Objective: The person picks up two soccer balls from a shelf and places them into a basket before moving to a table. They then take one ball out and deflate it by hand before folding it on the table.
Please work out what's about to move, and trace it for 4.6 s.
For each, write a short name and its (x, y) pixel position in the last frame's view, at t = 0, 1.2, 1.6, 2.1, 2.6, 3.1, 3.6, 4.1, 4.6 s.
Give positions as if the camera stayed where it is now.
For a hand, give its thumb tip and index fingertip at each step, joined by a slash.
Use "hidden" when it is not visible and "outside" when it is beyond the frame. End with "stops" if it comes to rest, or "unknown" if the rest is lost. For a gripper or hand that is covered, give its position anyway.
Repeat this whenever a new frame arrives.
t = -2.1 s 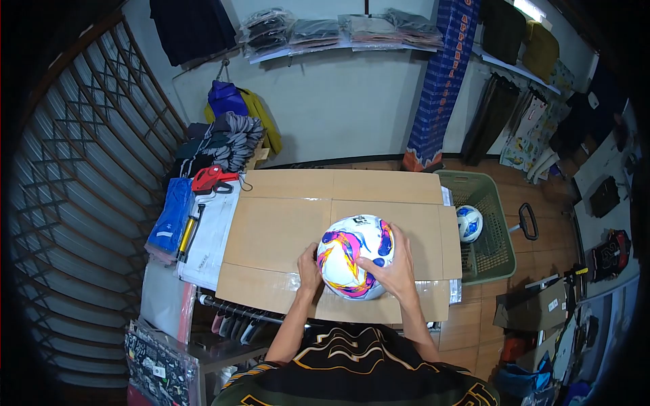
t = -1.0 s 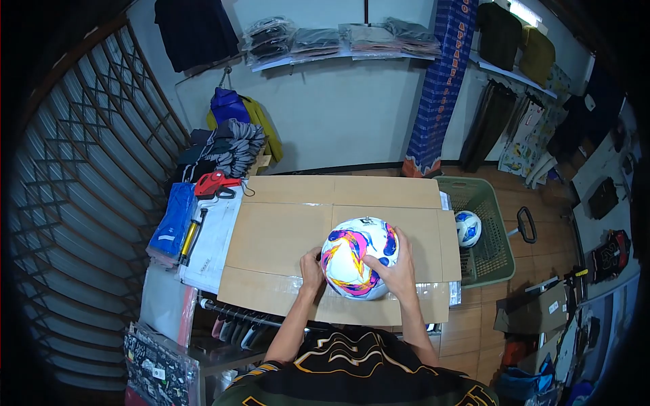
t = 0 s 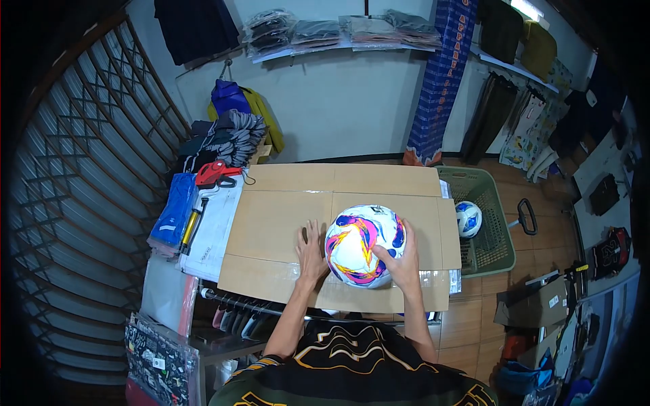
white soccer ball with pink, orange and blue swirls: (366, 247) (363, 254) (363, 255) (360, 256) (354, 254) stops
left hand: (336, 248)/(315, 223) (340, 249)/(335, 227) (327, 245)/(323, 228) (353, 280)/(334, 218) (347, 276)/(336, 214) (345, 269)/(335, 215) (347, 262)/(330, 210) (349, 267)/(337, 217) (352, 265)/(336, 216)
right hand: (373, 247)/(403, 222) (370, 254)/(405, 232) (368, 262)/(406, 238) (363, 272)/(397, 223) (359, 272)/(387, 216) (355, 268)/(375, 220) (354, 270)/(376, 219) (355, 263)/(377, 217) (360, 264)/(381, 216)

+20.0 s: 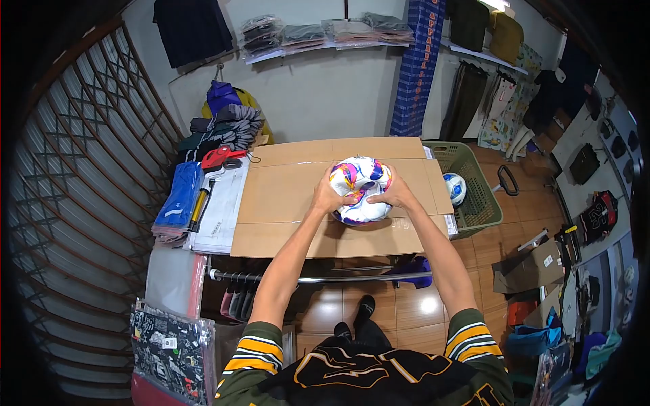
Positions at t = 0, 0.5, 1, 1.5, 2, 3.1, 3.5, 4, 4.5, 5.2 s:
right hand: (367, 201)/(379, 165) (369, 200)/(380, 167) (369, 199)/(379, 167) (369, 197)/(379, 166) (368, 194)/(378, 164) (368, 191)/(378, 165) stops

